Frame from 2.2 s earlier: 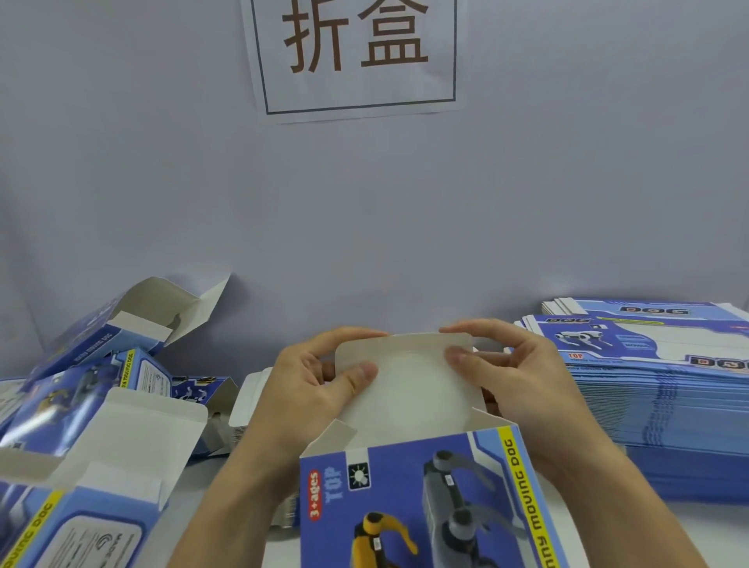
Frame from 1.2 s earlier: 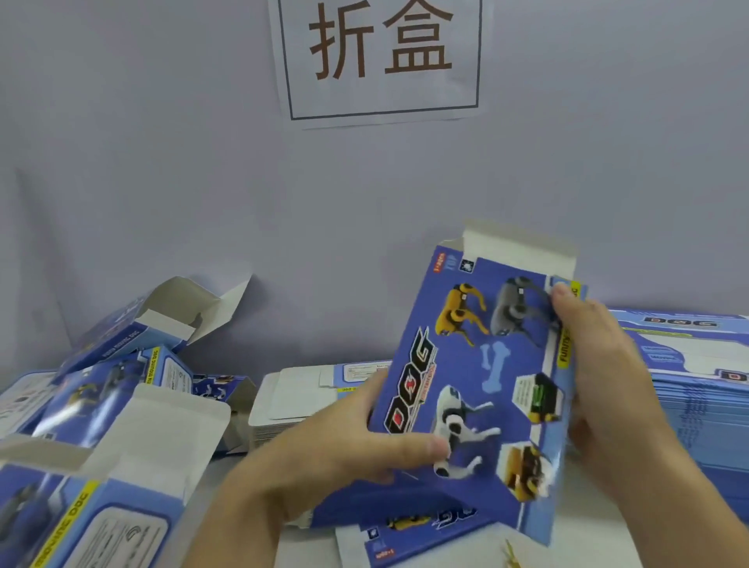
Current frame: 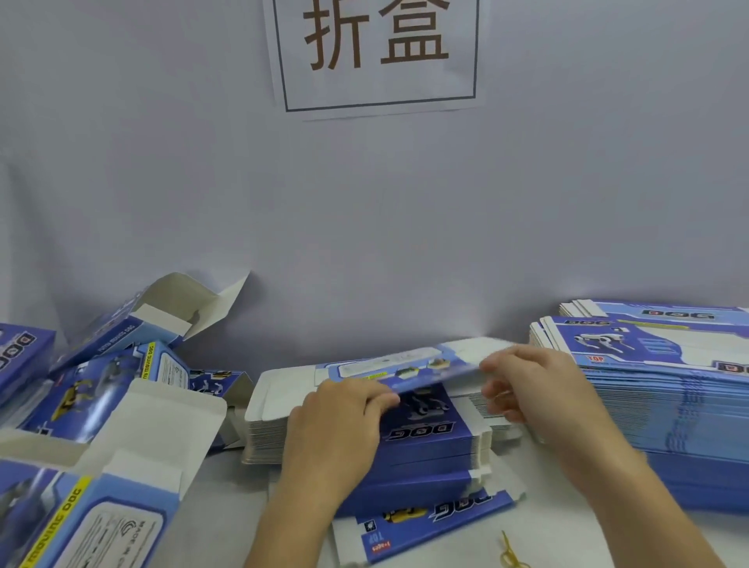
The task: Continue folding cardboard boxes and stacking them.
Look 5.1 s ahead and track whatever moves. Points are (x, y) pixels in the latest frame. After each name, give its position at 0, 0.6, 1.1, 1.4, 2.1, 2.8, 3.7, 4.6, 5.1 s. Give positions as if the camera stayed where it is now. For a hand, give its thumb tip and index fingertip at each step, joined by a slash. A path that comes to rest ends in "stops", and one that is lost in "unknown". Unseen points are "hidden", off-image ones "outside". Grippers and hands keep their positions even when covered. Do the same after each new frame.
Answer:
blue robot dog box: (392, 372) (477, 342) (471, 329) (474, 312) (460, 329) (481, 312) (461, 352) (425, 399) (435, 426)
left hand: (391, 383)/(397, 385) (380, 382)/(416, 339) (452, 426)/(432, 308) (437, 409)/(416, 301) (386, 364)/(374, 331) (453, 405)/(413, 319) (433, 353)/(424, 343) (402, 308)/(371, 250) (360, 311)/(375, 324)
right hand: (493, 368)/(474, 374) (497, 342)/(489, 341) (502, 323)/(499, 340) (522, 326)/(520, 344) (507, 334)/(488, 309) (502, 304)/(531, 264) (513, 284)/(541, 235) (458, 311)/(474, 244) (491, 306)/(465, 306)

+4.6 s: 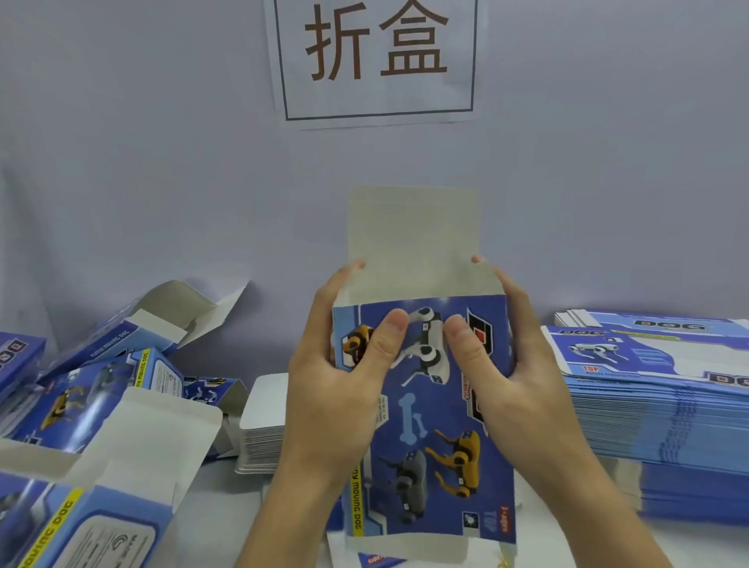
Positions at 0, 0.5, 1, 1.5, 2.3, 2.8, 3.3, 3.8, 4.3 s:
blue robot dog box: (425, 410) (434, 437) (432, 439) (432, 433) (476, 423) (460, 458) (449, 481) (488, 494) (488, 498)
left hand: (402, 319)/(372, 260) (361, 321)/(375, 334) (348, 311)/(362, 269) (354, 307)/(367, 318) (345, 279)/(372, 264) unknown
right hand: (458, 323)/(474, 256) (490, 318)/(464, 317) (487, 318)/(472, 280) (494, 306)/(465, 312) (495, 298)/(480, 286) unknown

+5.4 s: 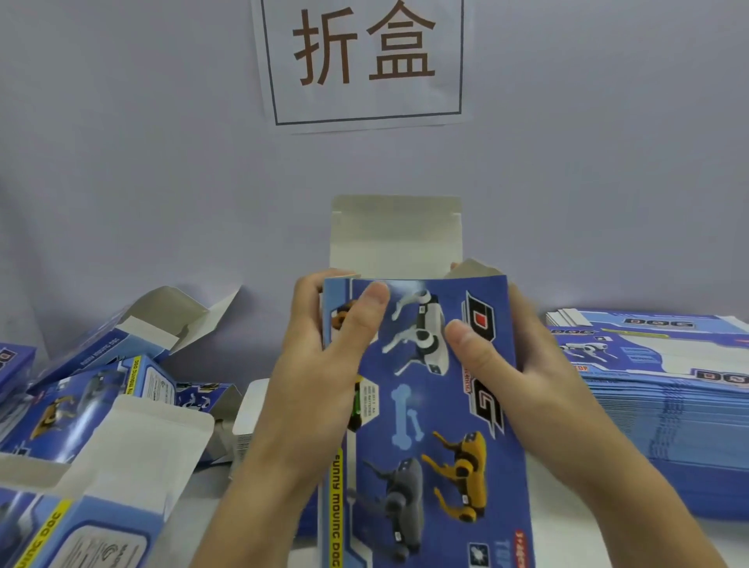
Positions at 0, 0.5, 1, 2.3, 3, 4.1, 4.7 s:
blue robot dog box: (424, 422) (439, 448) (441, 461) (419, 440) (415, 441) (412, 443) (418, 444)
left hand: (374, 286)/(377, 283) (339, 293)/(369, 334) (344, 338)/(353, 289) (341, 318)/(360, 307) (332, 348)/(356, 318) (342, 314)/(360, 307) (364, 324)/(377, 313)
right hand: (464, 313)/(467, 262) (564, 312)/(431, 324) (477, 337)/(468, 287) (473, 318)/(447, 305) (463, 323)/(444, 317) (469, 328)/(451, 322) (472, 332)/(458, 318)

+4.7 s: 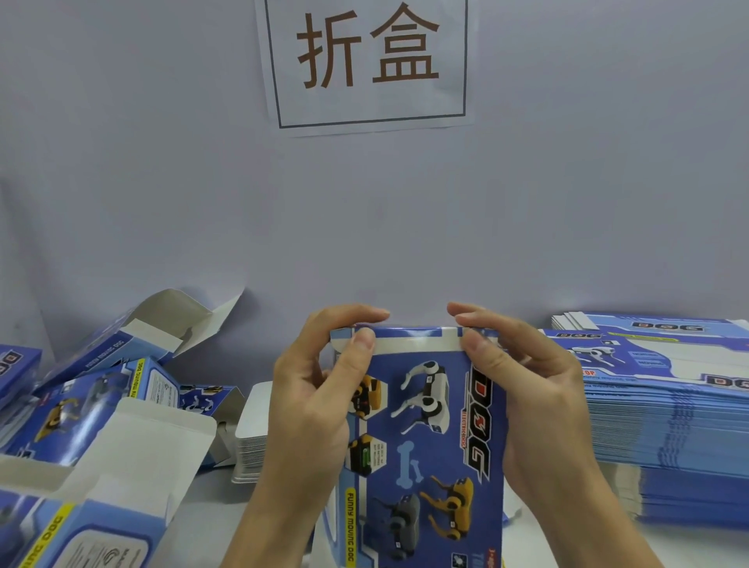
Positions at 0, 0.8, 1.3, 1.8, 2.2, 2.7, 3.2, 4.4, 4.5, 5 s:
left hand: (367, 329)/(380, 316) (354, 358)/(373, 323) (374, 332)/(391, 333) (407, 361)/(411, 342) (403, 370)/(393, 334) (389, 356)/(391, 338) (342, 345)/(369, 322) (416, 327)/(404, 321) (413, 338)/(407, 325) (369, 340)/(367, 303)
right hand: (476, 337)/(462, 323) (470, 342)/(456, 338) (479, 343)/(467, 349) (465, 355)/(445, 341) (442, 364)/(447, 343) (461, 365)/(449, 350) (439, 352)/(433, 333) (491, 339)/(477, 329) (477, 347)/(467, 343) (482, 322)/(469, 302)

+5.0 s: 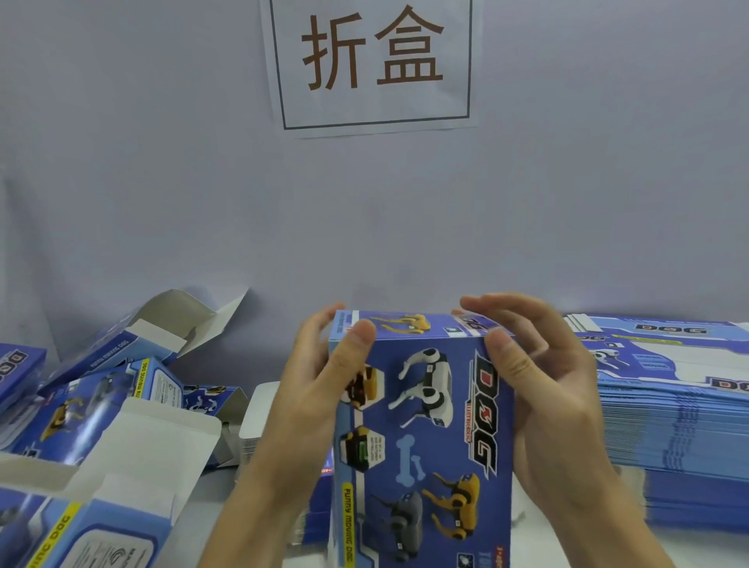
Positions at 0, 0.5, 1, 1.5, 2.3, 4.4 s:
blue robot dog box: (421, 445) (430, 441) (302, 301) (472, 305) (426, 447) (408, 498)
left hand: (377, 341)/(373, 305) (404, 340)/(384, 273) (186, 305)/(202, 333) (465, 358)/(452, 370) (401, 339)/(356, 289) (349, 359)/(353, 353)
right hand: (489, 324)/(475, 304) (505, 296)/(487, 266) (466, 343)/(431, 368) (513, 305)/(531, 300) (471, 350)/(478, 296) unknown

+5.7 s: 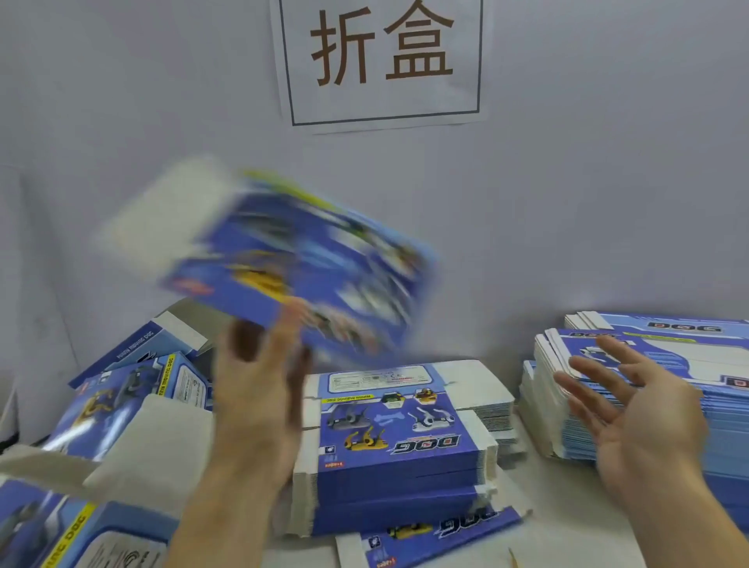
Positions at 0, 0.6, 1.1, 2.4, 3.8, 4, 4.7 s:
blue robot dog box: (392, 416) (392, 416) (385, 368) (398, 309) (467, 361) (464, 365) (433, 386)
left hand: (334, 333)/(312, 301) (397, 449)/(380, 413) (378, 375)/(379, 371) (397, 352)/(327, 301) (416, 434)/(412, 326) (427, 426)/(398, 331) (416, 373)/(395, 338)
right hand: (616, 367)/(590, 331) (503, 397)/(475, 388) (499, 372)/(495, 355) (434, 385)/(418, 391) (498, 347)/(483, 349) (473, 362)/(459, 358) (441, 360)/(456, 328)

